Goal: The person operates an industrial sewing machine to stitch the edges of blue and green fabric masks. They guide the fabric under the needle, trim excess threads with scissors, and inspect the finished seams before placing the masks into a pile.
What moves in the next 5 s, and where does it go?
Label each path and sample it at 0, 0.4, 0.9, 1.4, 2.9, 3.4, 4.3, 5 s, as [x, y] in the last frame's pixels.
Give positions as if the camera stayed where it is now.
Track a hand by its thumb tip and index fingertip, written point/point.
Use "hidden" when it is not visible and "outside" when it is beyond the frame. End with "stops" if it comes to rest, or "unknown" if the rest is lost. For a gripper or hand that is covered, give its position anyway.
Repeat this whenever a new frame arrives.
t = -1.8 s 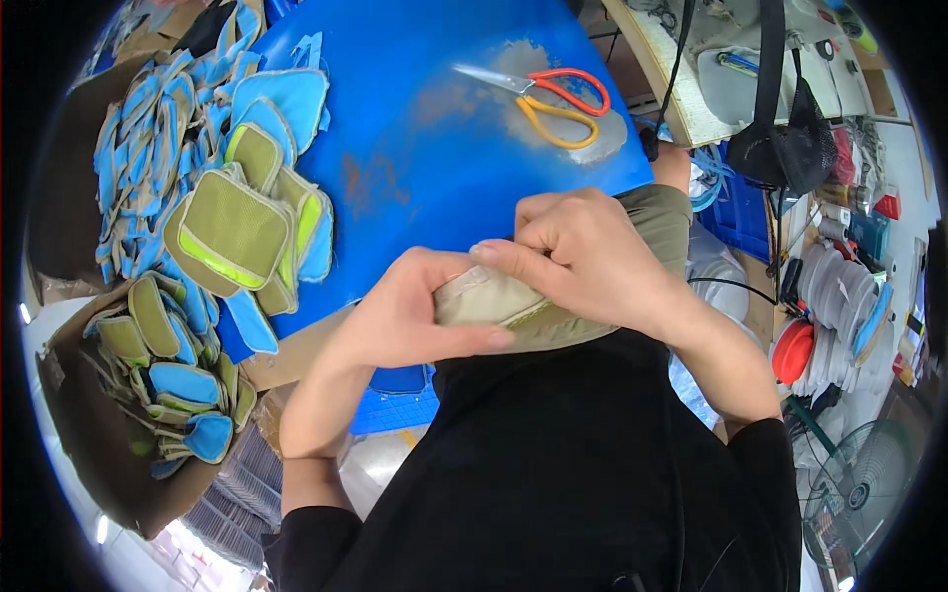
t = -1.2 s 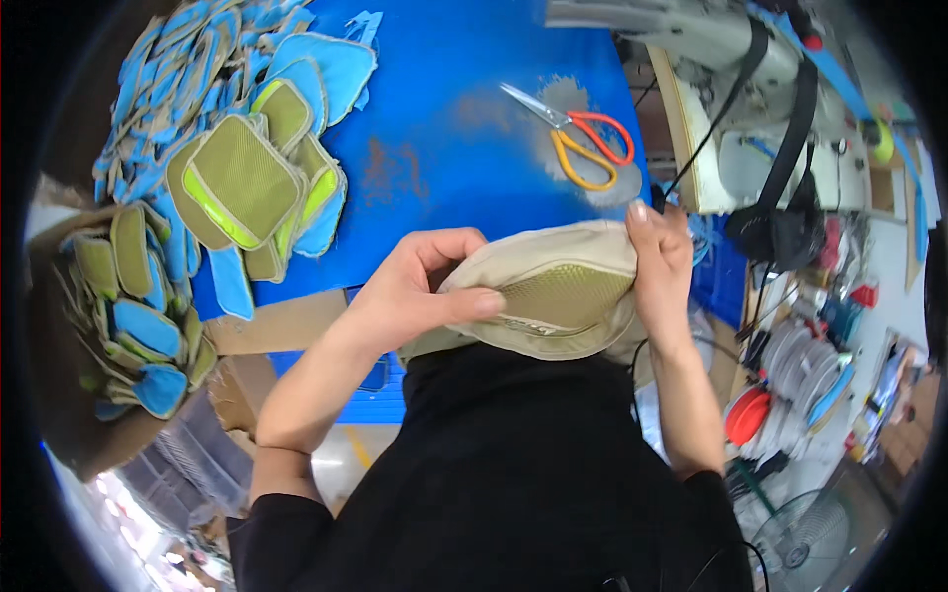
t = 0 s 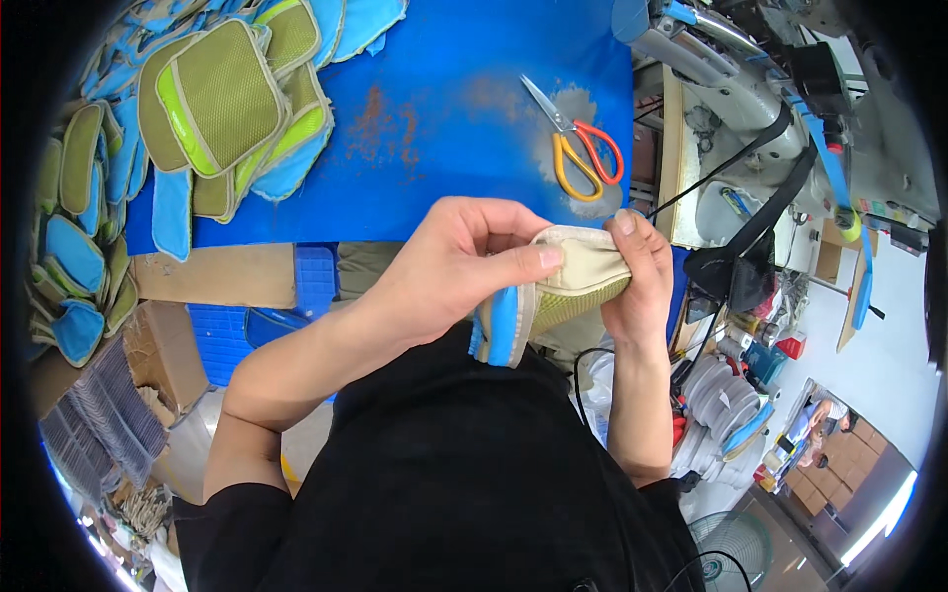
green mesh and blue pouch with beige trim: [551, 289] [572, 235] [585, 263] [546, 247] [524, 303] [498, 272] outside outside
left hand: [553, 262]/[562, 247] [468, 221]/[475, 178] [468, 232]/[497, 191] [437, 205]/[463, 169] [503, 285]/[512, 313] [433, 246]/[440, 241] [561, 51]/[567, 17] unknown
right hand: [625, 216]/[617, 247] [713, 244]/[666, 203] [735, 291]/[703, 241] [666, 269]/[643, 218] [629, 247]/[595, 266] [605, 247]/[576, 255] [571, 261]/[572, 236] [550, 342]/[556, 359]

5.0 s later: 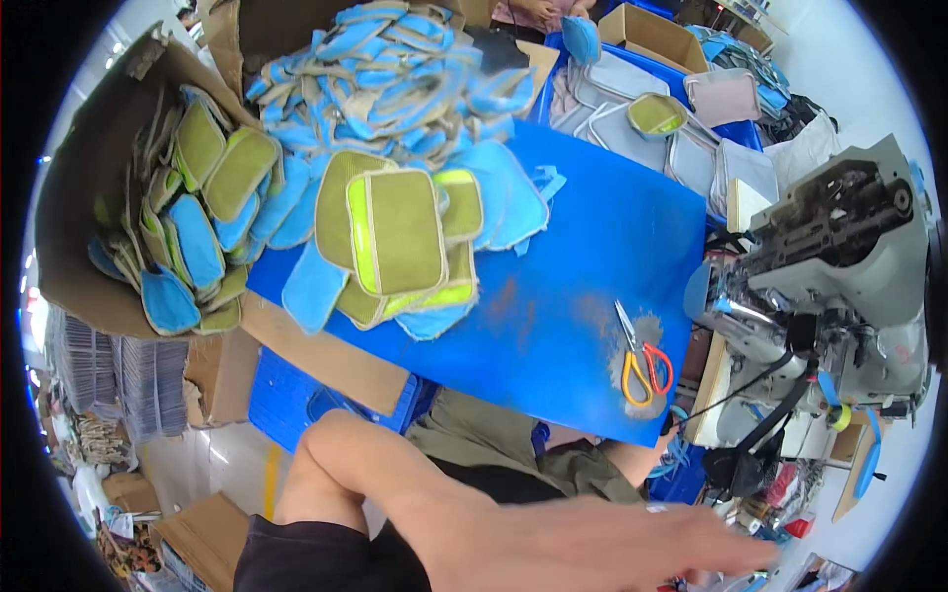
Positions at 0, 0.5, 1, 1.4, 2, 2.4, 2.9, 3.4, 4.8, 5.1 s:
blue and beige fabric loop strip: [501, 93] [501, 89] [482, 88] [469, 116] [502, 336] [564, 325] [613, 405] [626, 393] [586, 380] [578, 385]
left hand: outside/[745, 574] [487, 97]/[463, 86] [474, 77]/[462, 72] [441, 172]/[443, 144] [577, 367]/[573, 317] [627, 375]/[630, 302] [592, 248]/[628, 280] [620, 366]/[656, 372] [634, 405]/[606, 280] [632, 406]/[604, 282]
right hand: [578, 506]/[578, 520] [564, 474]/[565, 471] [498, 453]/[492, 452] [515, 430]/[526, 401] [545, 457]/[560, 403] [589, 557]/[568, 521] [613, 503]/[619, 502] [616, 448]/[617, 446] [633, 432]/[643, 442] [633, 436]/[633, 428]

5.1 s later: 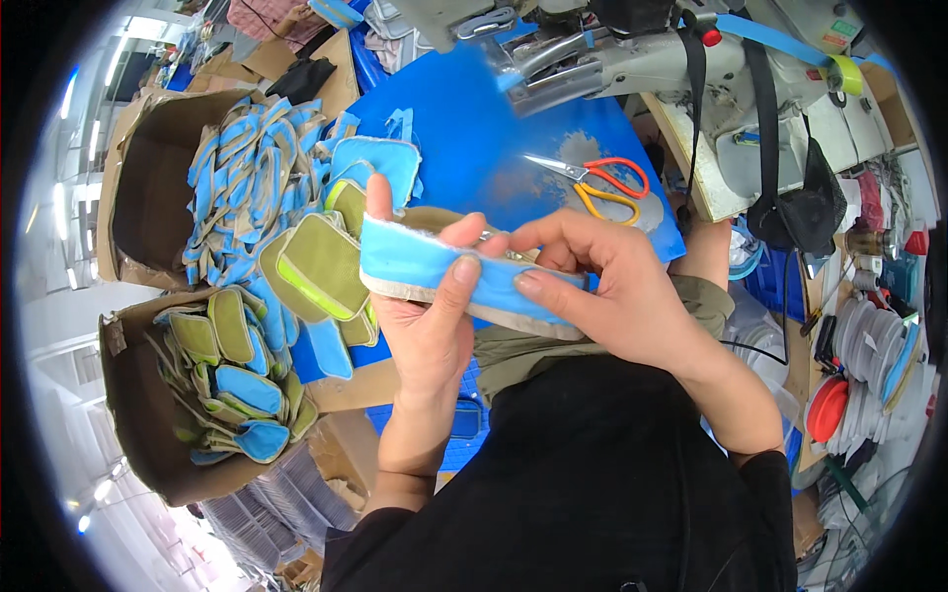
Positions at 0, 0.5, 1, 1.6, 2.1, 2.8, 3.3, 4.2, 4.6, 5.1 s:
blue and beige fabric loop strip: [462, 272] [461, 275] [518, 283] [488, 331] [470, 296] [519, 284] [490, 295] stops
green mesh panel with neon stripe: [326, 268] [326, 268] [326, 268] [330, 244] [437, 262] [505, 194] [506, 238] [516, 266] [513, 268] [585, 315]
left hand: [470, 263]/[377, 190] [474, 259]/[407, 193] [352, 290]/[337, 271] [318, 235]/[307, 229] [403, 261]/[407, 261] [522, 259]/[517, 261] [470, 255]/[452, 249] [471, 284]/[448, 298] [465, 285]/[440, 303] [472, 243]/[437, 234]
right hand: [528, 283]/[534, 273] [526, 279]/[535, 276] [538, 319]/[526, 316] [527, 402]/[508, 391] [499, 276]/[492, 266] [558, 259]/[557, 249] [534, 278]/[540, 266] [540, 285]/[573, 286] [539, 286]/[570, 283] [539, 280]/[518, 264]

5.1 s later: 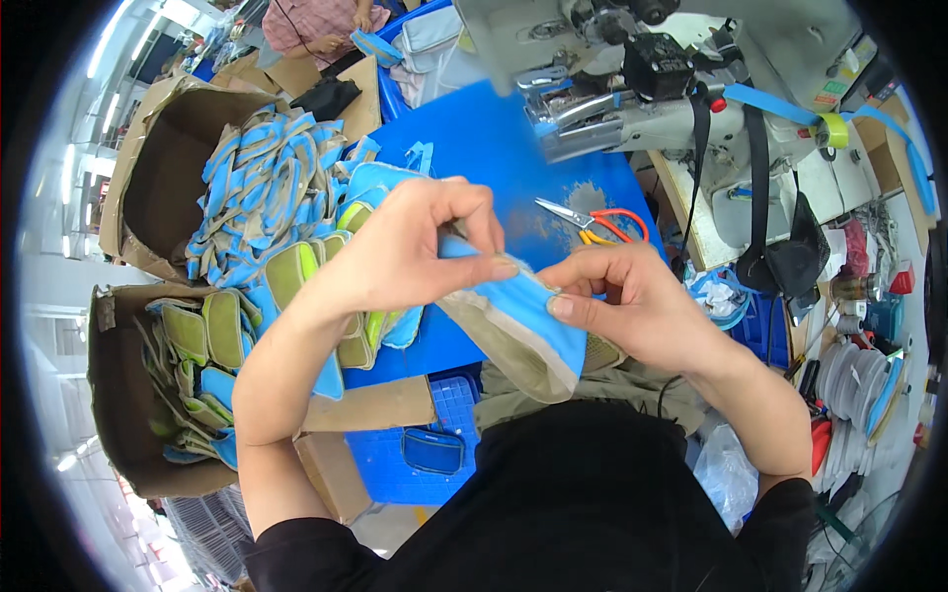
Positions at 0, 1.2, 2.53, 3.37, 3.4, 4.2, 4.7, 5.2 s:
blue and beige fabric loop strip: [515, 323] [508, 201] [527, 166] [511, 200] [522, 220] [531, 220] [525, 186] [529, 173]
green mesh panel with neon stripe: [592, 343] [583, 252] [564, 210] [566, 185] [565, 185] [596, 193] [564, 190] [566, 183]
left hand: [498, 270]/[469, 257] [505, 132]/[510, 94] [535, 214]/[526, 203] [522, 264]/[516, 259] [578, 313]/[562, 316] [511, 161]/[512, 139] [552, 201]/[551, 175] [550, 190]/[552, 157]
right hand: [555, 308]/[537, 293] [558, 181]/[529, 168] [566, 176]/[555, 166] [573, 216]/[580, 214] [569, 221]/[575, 219] [574, 266]/[577, 261] [565, 215]/[554, 190] [564, 192]/[555, 169]

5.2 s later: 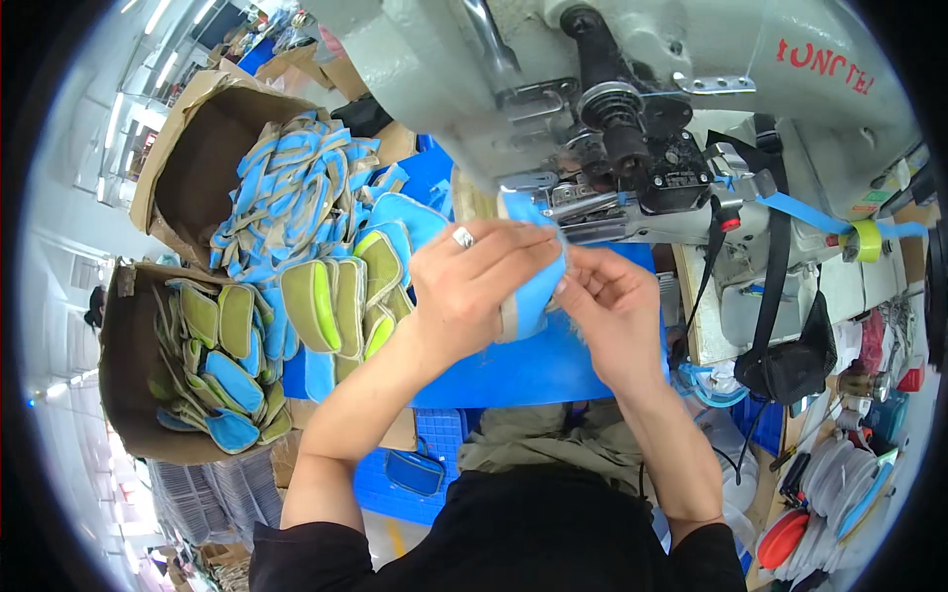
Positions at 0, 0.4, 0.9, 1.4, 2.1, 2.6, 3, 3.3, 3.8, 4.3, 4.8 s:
blue and beige fabric loop strip: [521, 259] [520, 269] [500, 312] [516, 275] [526, 261] [503, 260] [505, 265] [526, 257] [528, 273] [516, 274] [530, 292]
green mesh panel with neon stripe: [557, 274] [548, 259] [537, 281] [546, 264] [536, 268] [529, 270] [529, 268] [532, 268] [536, 268] [541, 269] [548, 271]
left hand: [540, 279]/[544, 249] [526, 273]/[526, 249] [498, 266]/[494, 240] [533, 289]/[534, 268] [535, 283]/[548, 258] [523, 251]/[526, 226] [520, 267]/[527, 243] [525, 275]/[543, 253] [524, 259]/[542, 243] [517, 275]/[534, 253] [517, 259]/[543, 234]
right hand: [554, 282]/[551, 255] [537, 332]/[561, 292] [533, 321]/[537, 331] [531, 288]/[540, 269] [540, 278]/[551, 257] [528, 257]/[550, 241] [524, 255]/[545, 248] [539, 261]/[551, 248] [541, 259]/[551, 238] [536, 263]/[541, 244] [556, 265]/[549, 242]

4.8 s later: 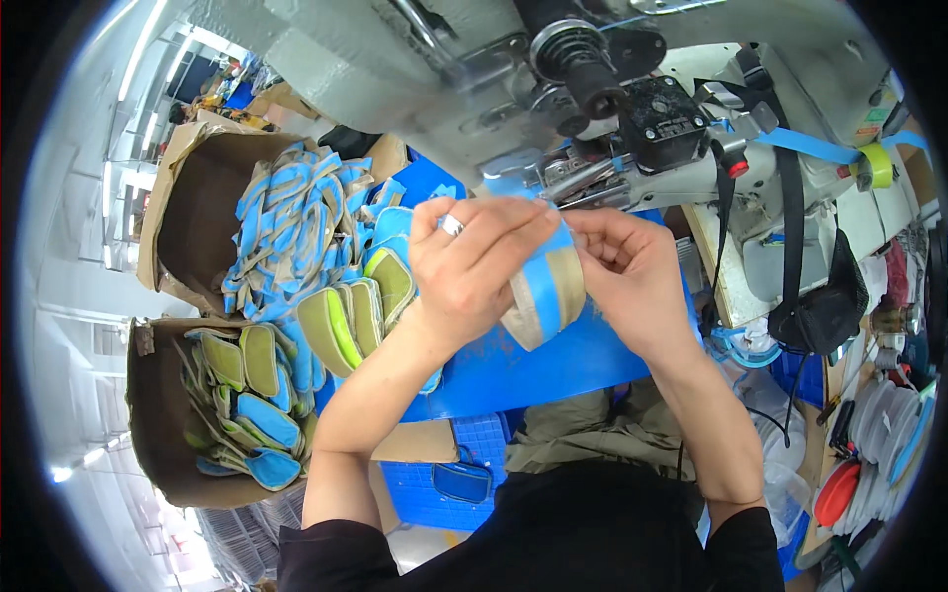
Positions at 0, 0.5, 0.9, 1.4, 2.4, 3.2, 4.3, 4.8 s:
blue and beige fabric loop strip: [542, 281] [528, 270] [510, 280] [525, 265] [493, 243] [522, 244] stops
green mesh panel with neon stripe: [557, 256] [565, 257] [553, 266] [570, 258] [538, 233] [555, 232] [545, 228] [556, 223]
left hand: [523, 248]/[545, 217] [536, 267]/[544, 231] [542, 298]/[534, 235] [542, 283]/[551, 229] [511, 200]/[509, 208] [522, 249]/[542, 211] [522, 227]/[527, 208] [547, 239]/[539, 207]
right hand: [565, 248]/[554, 225] [558, 273]/[556, 246] [554, 280]/[553, 252] [560, 273]/[558, 249] [541, 245]/[540, 223] [549, 251]/[546, 237] [545, 255]/[555, 234] [556, 253]/[561, 236]

